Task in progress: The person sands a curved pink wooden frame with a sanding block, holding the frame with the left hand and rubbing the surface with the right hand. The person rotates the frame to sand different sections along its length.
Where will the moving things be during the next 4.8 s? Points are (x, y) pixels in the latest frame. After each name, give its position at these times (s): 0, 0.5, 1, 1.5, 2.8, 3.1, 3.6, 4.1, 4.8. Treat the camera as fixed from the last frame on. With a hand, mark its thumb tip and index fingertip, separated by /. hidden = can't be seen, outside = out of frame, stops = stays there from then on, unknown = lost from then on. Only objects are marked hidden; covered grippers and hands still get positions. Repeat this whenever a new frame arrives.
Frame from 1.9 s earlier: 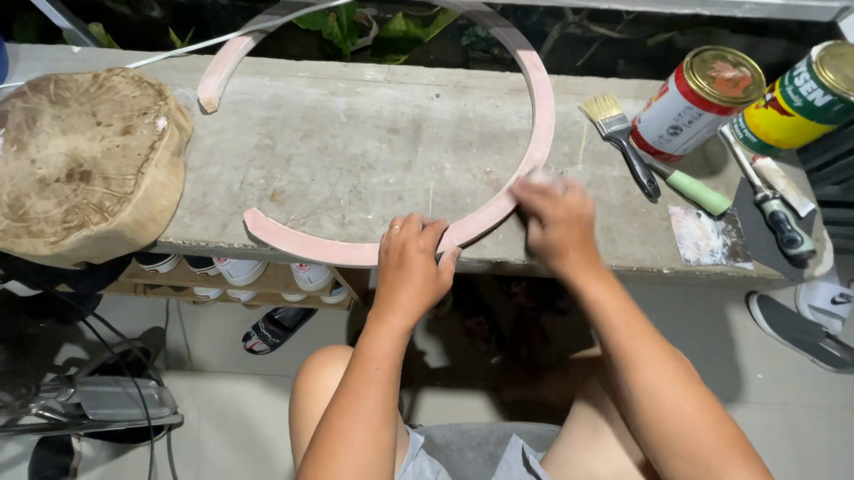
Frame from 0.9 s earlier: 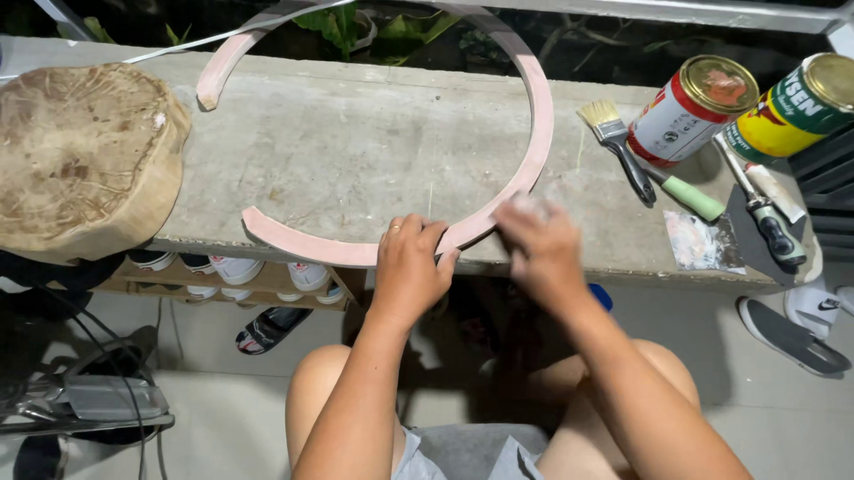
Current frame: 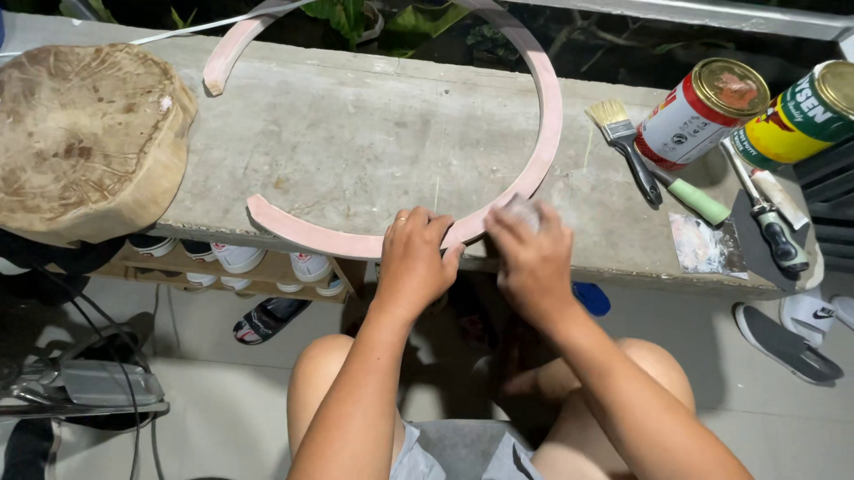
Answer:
small gray sanding block: (519, 211) (543, 186) (534, 193) (522, 198) (527, 193) (558, 182) (528, 194) (541, 159) (545, 167)
left hand: (459, 252)/(451, 224) (458, 255)/(450, 227) (461, 251)/(452, 223) (459, 253)/(451, 224) (459, 254)/(451, 223) (458, 254)/(451, 224) (456, 255)/(449, 224) (451, 261)/(445, 227) (430, 267)/(422, 237)
right hand: (518, 247)/(499, 218) (527, 236)/(503, 209) (518, 216)/(516, 213) (507, 233)/(491, 215) (520, 221)/(506, 203) (539, 208)/(531, 191) (520, 220)/(504, 200) (540, 175)/(532, 159) (540, 198)/(528, 184)

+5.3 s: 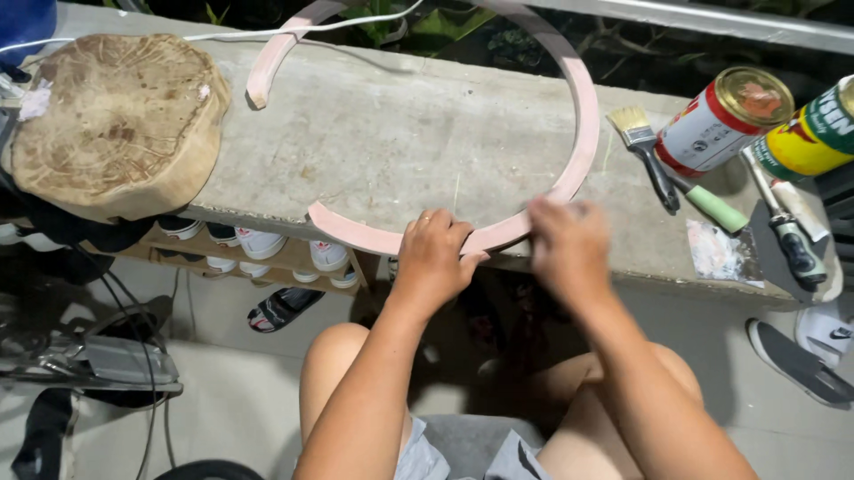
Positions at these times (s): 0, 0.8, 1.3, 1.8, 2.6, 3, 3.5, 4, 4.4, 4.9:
curved pink wooden frame: (584, 96) (593, 93) (591, 90) (594, 94) (592, 93) (590, 93) (609, 101) stops
small gray sanding block: (558, 201) (533, 228) (553, 216) (570, 205) (525, 227) (535, 229) (594, 204) (566, 236) (591, 222) (559, 243)
left hand: (480, 262)/(470, 234) (490, 260)/(480, 234) (489, 264)/(480, 235) (487, 263)/(479, 233) (486, 262)/(479, 236) (478, 264)/(474, 238) (488, 269)/(472, 253) (494, 272)/(477, 252) (496, 275)/(479, 254) (501, 271)/(481, 253)
right hand: (545, 230)/(534, 208) (525, 250)/(511, 231) (535, 246)/(519, 233) (547, 225)/(541, 212) (509, 249)/(501, 225) (517, 257)/(502, 238) (568, 229)/(560, 221) (547, 258)/(539, 248) (569, 256)/(553, 242) (564, 274)/(543, 245)

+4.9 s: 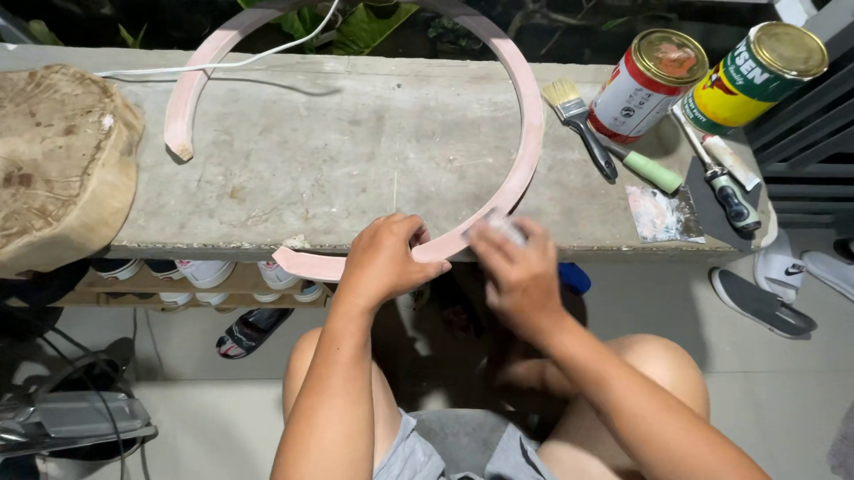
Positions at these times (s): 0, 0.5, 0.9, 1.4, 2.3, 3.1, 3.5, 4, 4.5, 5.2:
curved pink wooden frame: (524, 83) (522, 86) (521, 83) (520, 80) (517, 77) (517, 75) (517, 71) (511, 72) (510, 74) (514, 78)
small gray sanding block: (500, 227) (527, 204) (506, 223) (529, 201) (493, 228) (540, 184) (527, 189) (486, 217) (506, 192) (536, 167)
right hand: (510, 256)/(484, 231) (510, 237)/(494, 210) (509, 256)/(485, 221) (520, 243)/(492, 216) (499, 261)/(464, 230) (528, 220)/(503, 199) (513, 214)/(496, 195) (488, 241)/(459, 223) (493, 226)/(474, 213) (524, 193)/(516, 168)

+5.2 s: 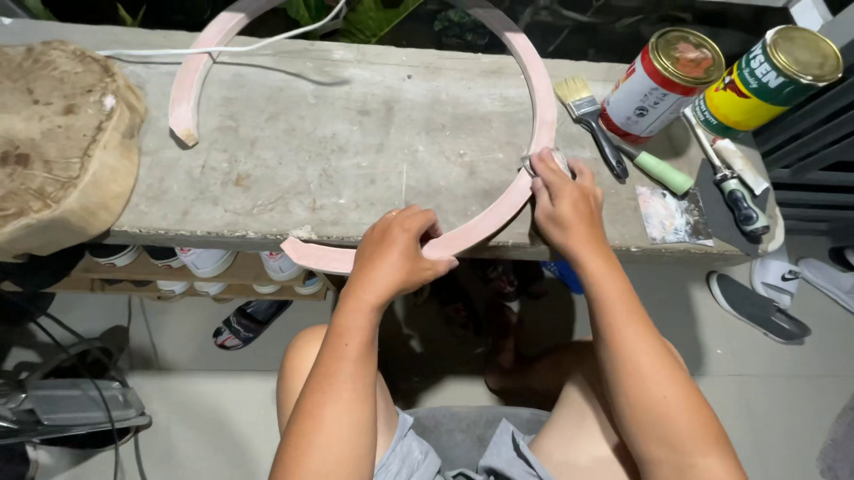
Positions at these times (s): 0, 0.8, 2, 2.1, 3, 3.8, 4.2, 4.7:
small gray sanding block: (548, 161) (542, 160) (507, 200) (513, 196) (547, 172) (508, 216) (490, 233) (530, 196)
right hand: (535, 188)/(528, 163) (529, 179)/(523, 158) (497, 230)/(480, 200) (499, 233)/(481, 204) (537, 203)/(526, 181) (526, 250)/(504, 214) (521, 271)/(485, 232) (543, 264)/(512, 209)

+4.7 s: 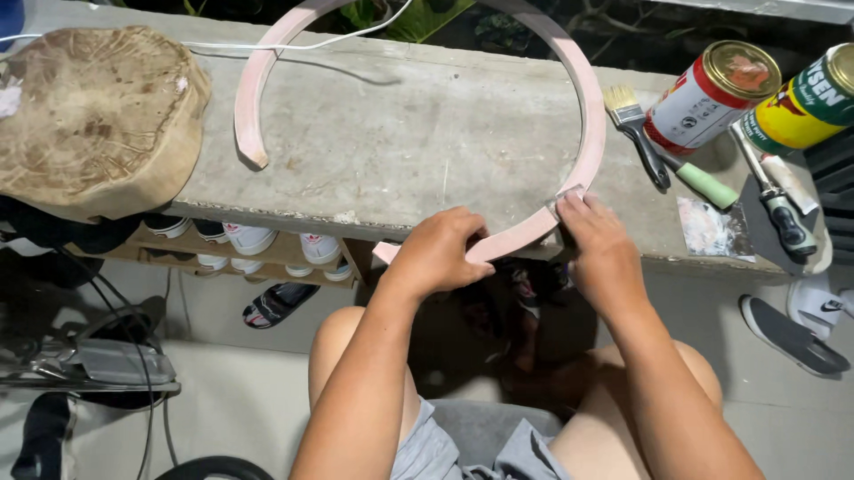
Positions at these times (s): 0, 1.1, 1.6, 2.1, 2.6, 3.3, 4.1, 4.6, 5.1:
curved pink wooden frame: (576, 64) (585, 73) (587, 68) (583, 61) (576, 54) (589, 62) (577, 63) (562, 57) (557, 58)
small gray sanding block: (567, 201) (565, 202) (523, 233) (548, 219) (554, 209) (557, 203) (512, 226) (536, 199) (530, 186)
left hand: (491, 266)/(479, 242) (491, 256)/(484, 245) (489, 265)/(485, 243) (486, 266)/(482, 245) (457, 274)/(446, 250) (469, 265)/(457, 232) (473, 268)/(454, 239) (448, 256)/(431, 229) (436, 259)/(427, 231)
right hand: (575, 269)/(549, 213) (583, 270)/(550, 212) (559, 264)/(522, 231) (561, 262)/(525, 230) (564, 273)/(540, 211) (566, 274)/(537, 216) (538, 260)/(506, 227) (552, 249)/(515, 212) (549, 239)/(520, 190)

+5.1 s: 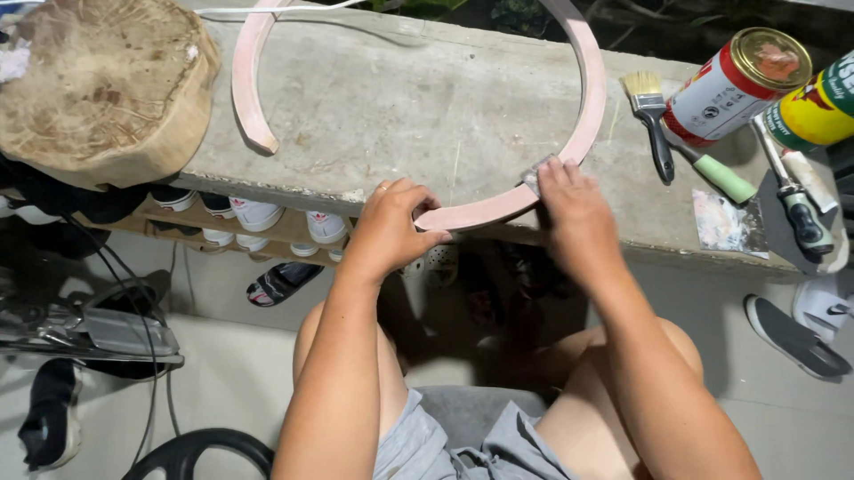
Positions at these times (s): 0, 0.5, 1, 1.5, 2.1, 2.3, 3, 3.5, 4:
curved pink wooden frame: (579, 37) (579, 30) (584, 32) (585, 24) (592, 25) (586, 23) (579, 16) (576, 25) (575, 31)
small gray sanding block: (542, 172) (487, 207) (542, 178) (518, 186) (553, 176) (490, 212) (484, 206) (466, 223) (527, 179)
left hand: (443, 242)/(436, 213) (444, 240)/(436, 212) (442, 244)/(435, 214) (444, 239)/(438, 210) (441, 240)/(435, 213) (441, 240)/(434, 211) (442, 240)/(436, 209) (424, 238)/(418, 213) (425, 241)/(418, 212)
right hand: (558, 227)/(532, 176) (521, 232)/(492, 200) (549, 226)/(516, 186) (548, 214)/(524, 184) (562, 229)/(541, 175) (524, 245)/(494, 209) (523, 250)/(488, 205) (501, 248)/(462, 222) (549, 219)/(508, 183)

